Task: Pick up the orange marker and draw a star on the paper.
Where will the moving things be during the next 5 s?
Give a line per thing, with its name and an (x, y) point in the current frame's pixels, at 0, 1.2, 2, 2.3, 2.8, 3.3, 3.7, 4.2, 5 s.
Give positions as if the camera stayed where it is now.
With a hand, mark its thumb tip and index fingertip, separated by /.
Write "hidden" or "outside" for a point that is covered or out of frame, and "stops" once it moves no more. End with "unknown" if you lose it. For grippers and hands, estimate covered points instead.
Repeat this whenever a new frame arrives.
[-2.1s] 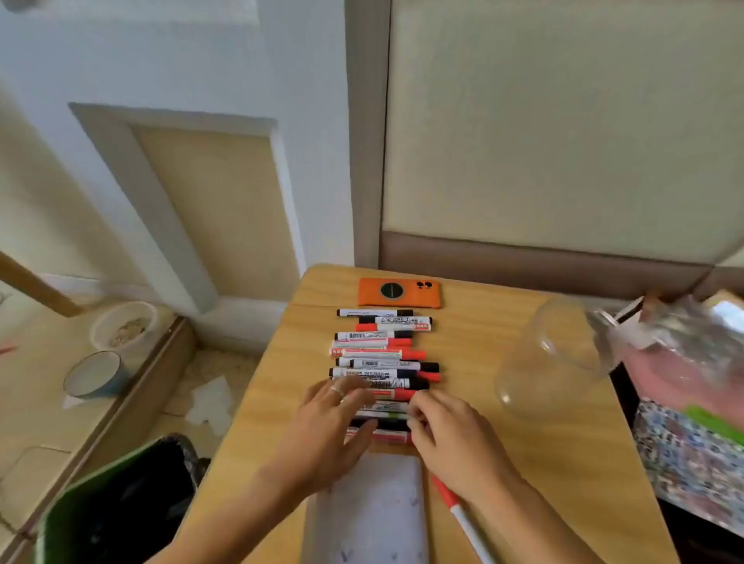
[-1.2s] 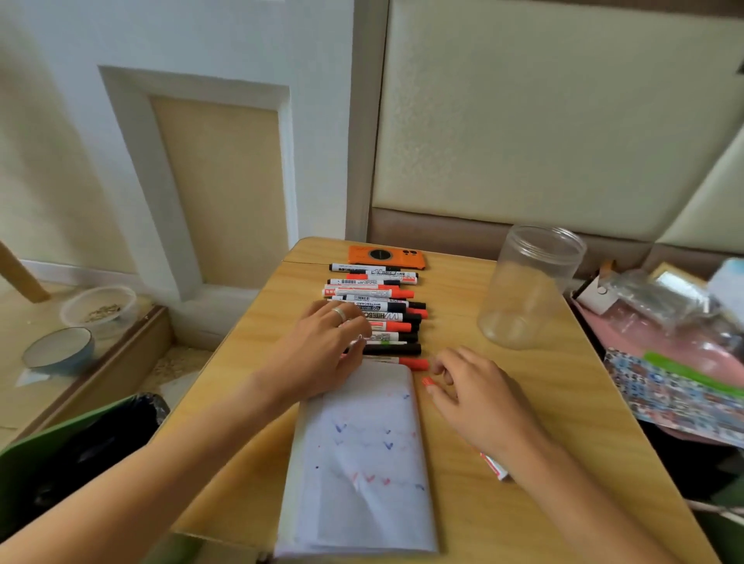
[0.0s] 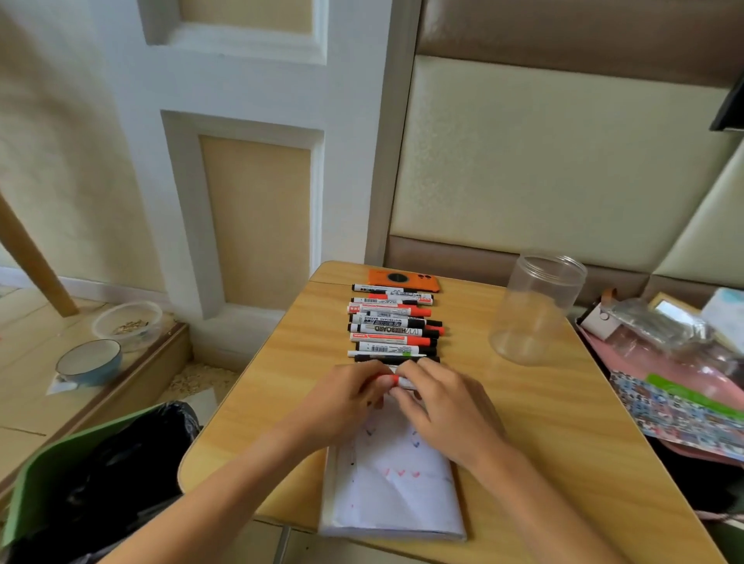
orange and white marker: (405, 383) (409, 385) (414, 376) (406, 359) (440, 369) (429, 364) (426, 374) stops
orange marker cap: (389, 380) (332, 359) (332, 369) stops
folded lined paper: (392, 456) (392, 456) (392, 456) (417, 472) stops
left hand: (392, 376)/(389, 392) (334, 352)/(328, 354) (378, 441)/(361, 404) (387, 447)/(377, 423) (392, 471)/(382, 419) (391, 483)/(386, 417) stops
right hand: (396, 385)/(398, 381) (412, 403)/(411, 394) (429, 369)/(412, 344) (386, 370)/(389, 364) (408, 363)/(408, 365) (398, 363)/(402, 371) (394, 375)/(404, 384) stops

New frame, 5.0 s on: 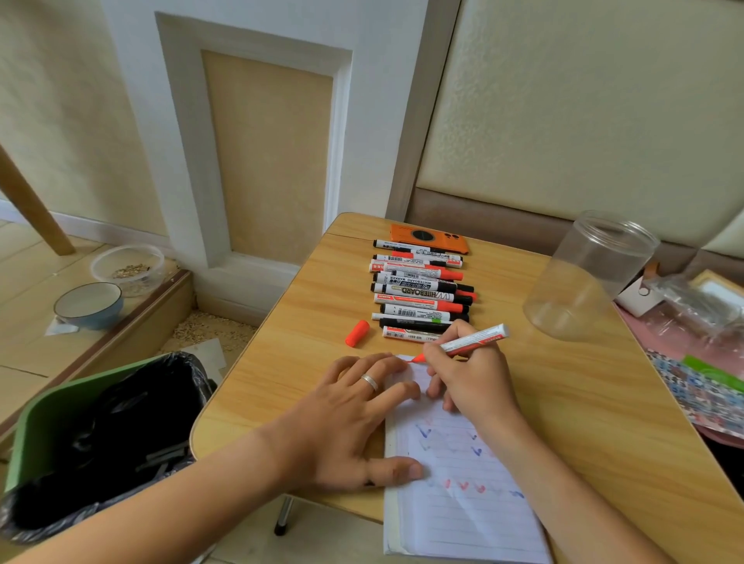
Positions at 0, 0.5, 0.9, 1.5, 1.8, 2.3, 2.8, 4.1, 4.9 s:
orange and white marker: (460, 345) (461, 347) (458, 347) (459, 346) (466, 343) (453, 344) (448, 348) (429, 364) (522, 306)
orange marker cap: (357, 333) (357, 333) (357, 333) (357, 333) (357, 331) (358, 328) (393, 349) (393, 362) (484, 329)
left hand: (422, 463)/(415, 389) (422, 463)/(416, 390) (422, 464)/(417, 389) (418, 461)/(420, 391) (384, 372)/(388, 349) (344, 332)/(359, 312) (391, 358)/(403, 341) (436, 369)/(434, 353) (419, 389)/(414, 357)
right hand: (428, 345)/(439, 354) (429, 350)/(441, 357) (427, 347)/(441, 356) (426, 348)/(436, 355) (432, 343)/(442, 354) (421, 339)/(423, 336) (432, 338)/(420, 342) (439, 335)/(440, 362) (539, 278)/(548, 281)

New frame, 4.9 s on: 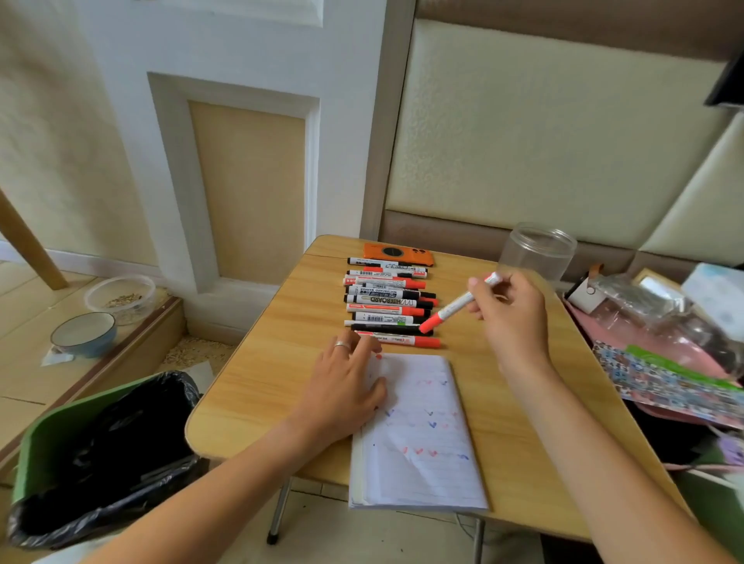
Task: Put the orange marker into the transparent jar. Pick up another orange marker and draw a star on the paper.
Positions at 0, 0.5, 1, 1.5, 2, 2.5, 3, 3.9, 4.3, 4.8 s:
orange and white marker: (460, 302) (552, 211) (528, 258) (504, 295) (493, 333) (507, 342) stops
orange and white marker: (398, 340) (398, 340) (398, 340) (398, 340) (398, 340) (394, 338) (397, 305) (391, 363) (384, 364) (403, 369)
transparent plastic jar: (536, 263) (536, 263) (536, 263) (514, 298) (516, 338) (521, 325) stops
orange marker cap: (431, 323) (526, 223) (521, 273) (498, 313) (486, 355) (488, 364) (489, 371) stops
orange marker cap: (428, 342) (428, 342) (428, 342) (428, 342) (428, 342) hidden hidden (379, 360) (379, 355) (351, 334)
left hand: (382, 379)/(378, 353) (385, 379)/(380, 363) (385, 376)/(381, 361) (385, 378)/(379, 362) (384, 378)/(378, 362) (381, 378)/(374, 360) (386, 375)/(385, 366) (378, 354)/(373, 363) (378, 350)/(369, 370) (358, 336)/(362, 329)
right hand: (474, 279)/(481, 281) (578, 200)/(579, 198) (557, 227)/(549, 222) (512, 245)/(517, 260) (496, 285)/(504, 297) (423, 325)/(413, 325) (408, 329)/(410, 326) (388, 365)/(390, 363) (381, 365)/(386, 360) (390, 363)/(399, 361)

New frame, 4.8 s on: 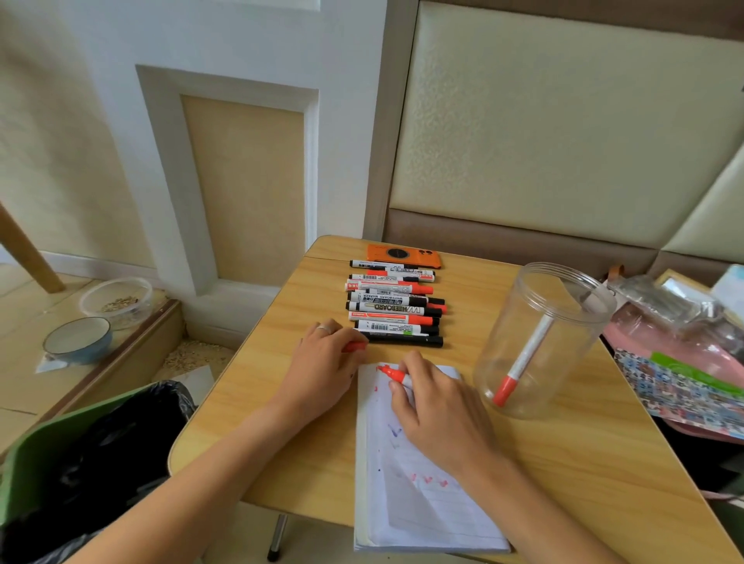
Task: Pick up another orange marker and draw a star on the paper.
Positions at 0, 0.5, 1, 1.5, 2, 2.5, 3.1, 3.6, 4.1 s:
orange and white marker: (409, 380) (414, 367) (430, 344) (436, 346) (433, 351) stops
orange marker cap: (353, 347) (361, 360) stops
left hand: (360, 348)/(365, 340) (387, 396)/(370, 338) (386, 413)/(375, 372) (384, 412)/(384, 372) (384, 410)/(389, 374) (384, 410)/(390, 373) (385, 411)/(390, 374) (384, 411)/(389, 375) (378, 399)/(385, 374)
right hand: (395, 382)/(406, 379) (417, 365)/(409, 359) (425, 355)/(411, 323) (405, 345)/(410, 354) (406, 354)/(409, 364) (409, 356)/(412, 365) (407, 354)/(410, 363) (410, 356)/(415, 365) (404, 357)/(408, 365)

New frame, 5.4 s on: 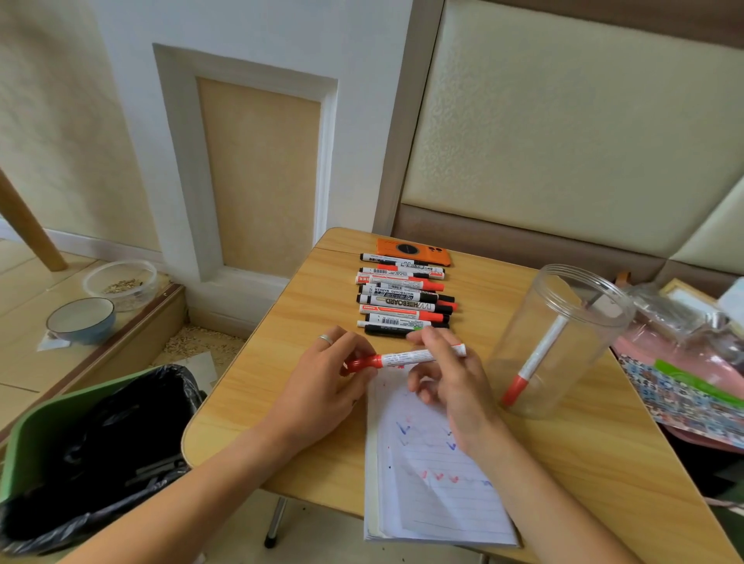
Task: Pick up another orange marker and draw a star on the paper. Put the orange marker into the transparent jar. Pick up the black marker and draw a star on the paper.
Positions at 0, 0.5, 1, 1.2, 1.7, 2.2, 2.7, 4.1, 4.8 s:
orange and white marker: (408, 358) (395, 367) (388, 368) (389, 370) (413, 345) (628, 242) (529, 340) (528, 348) (528, 348)
black marker: (405, 333) (405, 333) (405, 333) (405, 333) (405, 333) (405, 333) (405, 333) (419, 335) (415, 355)
orange marker cap: (363, 364) (355, 368) (347, 369) (348, 369) (373, 363) (567, 266) (523, 370) (506, 374) (506, 374)
black marker cap: hidden (441, 339) (441, 339) (441, 339) (441, 339) (441, 339) (441, 339) (398, 363) hidden
left hand: (374, 368)/(377, 358) (395, 375)/(393, 361) (382, 371)/(378, 369) (379, 370)/(376, 371) (402, 390)/(391, 345) (390, 406)/(393, 366) (395, 407)/(395, 370) (397, 371)/(392, 356) (397, 367)/(389, 387)
right hand: (420, 332)/(411, 341) (399, 352)/(402, 364) (386, 365)/(396, 370) (389, 359)/(402, 377) (422, 335)/(434, 323) (663, 220)/(674, 207) (557, 264)/(553, 287) (410, 357)/(407, 346) (420, 369)/(412, 328)

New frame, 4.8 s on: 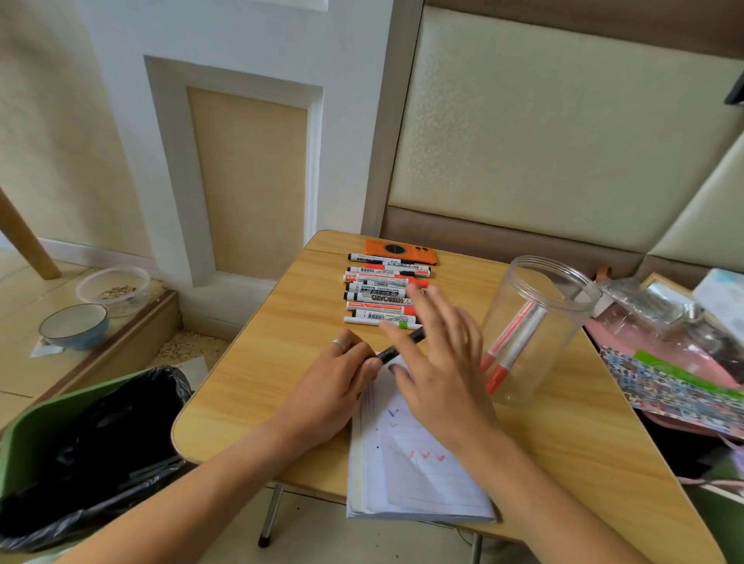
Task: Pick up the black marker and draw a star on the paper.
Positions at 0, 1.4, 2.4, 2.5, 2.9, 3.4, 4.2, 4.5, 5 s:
black marker: (399, 347) (397, 371) (434, 308) (443, 323) (431, 340) (429, 343) stops
left hand: (379, 356)/(373, 376) (361, 336)/(366, 327) (386, 384)/(378, 346) (385, 383)/(379, 342) (386, 391)/(379, 344) stops
right hand: (402, 359)/(394, 319) (394, 374)/(399, 376) (413, 341)/(409, 322) (409, 331)/(407, 327) (400, 343)/(404, 348) (398, 346)/(406, 350) stops

